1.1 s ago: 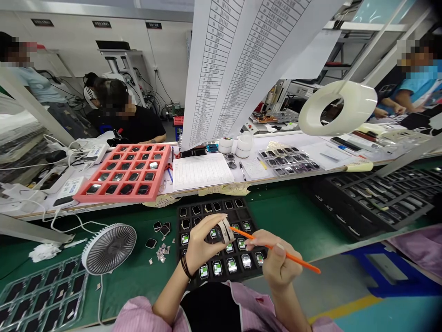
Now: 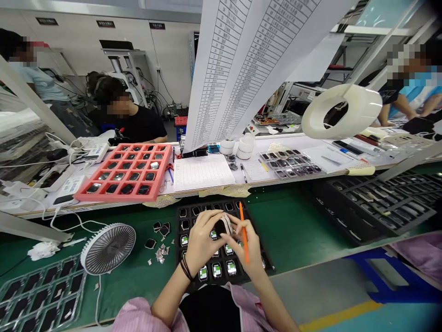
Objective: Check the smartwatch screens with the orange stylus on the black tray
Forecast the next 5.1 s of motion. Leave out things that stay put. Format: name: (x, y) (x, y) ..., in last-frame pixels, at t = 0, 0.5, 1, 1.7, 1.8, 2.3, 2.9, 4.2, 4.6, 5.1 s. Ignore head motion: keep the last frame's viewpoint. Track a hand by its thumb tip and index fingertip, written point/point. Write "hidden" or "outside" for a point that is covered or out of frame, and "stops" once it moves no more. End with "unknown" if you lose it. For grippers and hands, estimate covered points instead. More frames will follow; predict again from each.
orange stylus: (244, 233) (245, 229) (248, 227) (251, 217) (251, 216) (251, 213) (203, 232) (230, 217) (231, 218) (234, 219)
square smartwatch: (221, 227) (226, 221) (220, 221) (222, 218) (230, 218) (232, 217) (232, 217) hidden hidden hidden
square smartwatch: (227, 225) (231, 218) (234, 218) (244, 213) (244, 213) (242, 211) (242, 214) (242, 214) (242, 214) hidden
square smartwatch: (184, 241) (184, 241) (184, 241) (184, 241) (184, 241) (184, 241) (187, 239) (206, 219) stops
square smartwatch: hidden hidden hidden (199, 235) (199, 235) (199, 235) (199, 236) (217, 221) stops
left hand: (226, 230)/(228, 215) (229, 232)/(231, 220) (224, 228)/(220, 210) (225, 221)/(228, 212) (231, 221)/(234, 211) (213, 224)/(216, 218) (187, 244)/(185, 235) (204, 215)/(206, 210) (207, 218)/(206, 211) (202, 216)/(206, 211)
right hand: (228, 232)/(239, 235) (230, 226)/(244, 236) (236, 220)/(245, 233) (243, 210)/(249, 218) (243, 210)/(245, 214) (242, 211)/(244, 214) (199, 235)/(197, 233) (219, 216)/(216, 214) (219, 220)/(216, 212) (220, 218)/(219, 212)

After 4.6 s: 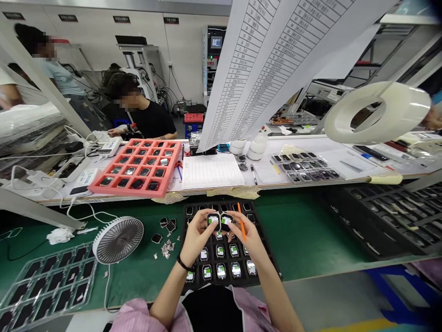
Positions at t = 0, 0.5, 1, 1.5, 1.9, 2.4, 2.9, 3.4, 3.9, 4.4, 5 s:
orange stylus: (242, 221) (245, 223) (251, 221) (248, 221) (247, 221) (248, 221) (247, 222) stops
square smartwatch: (226, 222) (230, 223) (233, 220) (231, 217) (231, 219) (232, 220) (231, 222) (232, 226) (233, 227) (233, 222) (232, 223)
right hand: (229, 222)/(226, 214) (231, 221)/(229, 214) (239, 219)/(233, 212) (232, 224)/(232, 210) (233, 220)/(231, 210) (235, 222)/(233, 212) (231, 224)/(231, 214) (233, 221)/(230, 218) (233, 219)/(231, 219) (230, 226)/(232, 215) (228, 227)/(230, 217)

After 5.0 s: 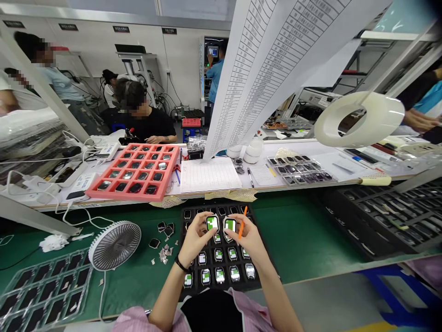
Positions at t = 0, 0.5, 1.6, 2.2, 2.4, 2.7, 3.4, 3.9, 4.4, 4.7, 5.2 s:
orange stylus: (242, 225) (240, 224) (242, 224) (244, 224) (239, 227) (244, 231) (243, 232) (268, 230) (275, 242) (277, 246) (273, 242)
square smartwatch: (212, 223) (207, 225) (210, 222) (221, 228) (222, 230) (229, 236) (226, 237) (224, 232) stops
square smartwatch: (230, 225) (225, 226) (228, 225) (231, 228) (230, 227) (233, 234) (232, 235) (230, 230) stops
left hand: (217, 226)/(213, 216) (208, 218)/(209, 219) (217, 226)/(211, 214) (224, 236)/(225, 221) (219, 234)/(232, 219) (223, 241)/(232, 223) (224, 242)/(234, 225) (224, 240)/(229, 222) stops
right hand: (225, 228)/(228, 219) (229, 226)/(225, 218) (227, 227)/(227, 217) (232, 222)/(227, 217) (227, 227)/(227, 214) (234, 232)/(227, 218) (230, 241)/(226, 219) (259, 226)/(244, 216) (278, 232)/(254, 239) (277, 233)/(252, 240) (267, 230)/(244, 239)

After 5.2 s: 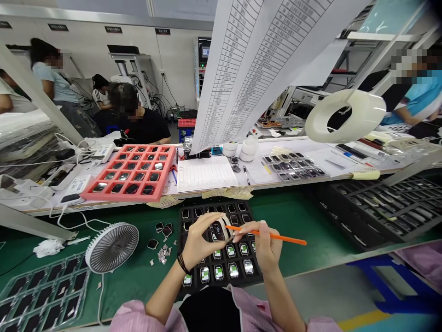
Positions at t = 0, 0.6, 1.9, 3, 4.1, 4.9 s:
orange stylus: (267, 235) (248, 228) (236, 225) (214, 232) (223, 227) (230, 230)
square smartwatch: (222, 229) (217, 228) (201, 222) (199, 228) (199, 224) (187, 238)
square smartwatch: (227, 227) (224, 225) (217, 223) (204, 227) (206, 225) (201, 239)
left hand: (222, 236)/(226, 217) (221, 234)/(224, 217) (207, 228)/(200, 214) (200, 227)/(201, 228) (203, 220)/(203, 225) (220, 238)/(218, 231)
right hand: (261, 224)/(240, 233) (238, 219)/(237, 227) (221, 219)/(231, 228) (204, 229)/(212, 236) (213, 223)/(219, 231) (223, 230)/(223, 229)

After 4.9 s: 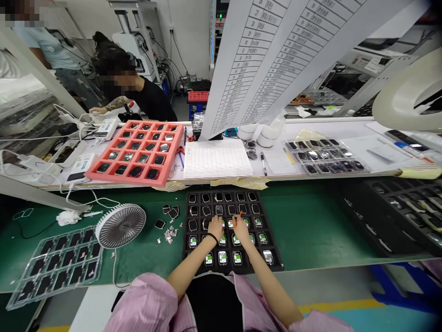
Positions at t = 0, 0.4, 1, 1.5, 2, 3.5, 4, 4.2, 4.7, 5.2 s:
orange stylus: (237, 219) (237, 217) (253, 218) (259, 222) (263, 226) (261, 227) stops
square smartwatch: (220, 223) (222, 220) (222, 220) (222, 223) (223, 228) (218, 223) (220, 225) (221, 225) (222, 225) (222, 233)
square smartwatch: (233, 223) (233, 220) (239, 221) (243, 225) (247, 230) (245, 229) (247, 228) (247, 228) (246, 229) (246, 234)
left hand: (226, 225)/(225, 218) (226, 226)/(223, 217) (222, 214)/(225, 210) (228, 221)/(227, 209) (225, 221)/(227, 210) (219, 219)/(218, 203) (220, 220)/(221, 205) (220, 219)/(221, 205) (227, 225)/(222, 205) (223, 220)/(227, 218)
right hand: (230, 217)/(230, 216) (233, 212)/(231, 215) (243, 215)/(237, 209) (247, 223)/(241, 209) (249, 224)/(243, 213) (246, 227)/(241, 211) (247, 230)/(245, 210) (248, 228)/(245, 210) (244, 232)/(243, 211) (248, 223)/(241, 216)

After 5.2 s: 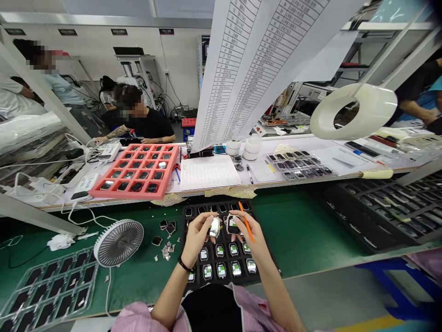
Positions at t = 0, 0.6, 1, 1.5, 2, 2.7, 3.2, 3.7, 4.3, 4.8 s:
left hand: (214, 216)/(218, 217) (212, 215)/(217, 211) (214, 217)/(216, 209) (212, 215)/(217, 213) (216, 218)/(217, 211) (220, 219)/(218, 213) (223, 221)/(219, 219) (217, 219)/(219, 210) stops
right hand: (234, 217)/(229, 214) (237, 216)/(231, 212) (237, 218)/(231, 209) (232, 224)/(231, 209) (238, 215)/(233, 212) (233, 222)/(231, 211) (231, 222)/(229, 216) (230, 225)/(230, 211) (236, 220)/(232, 209) (238, 217)/(232, 209)

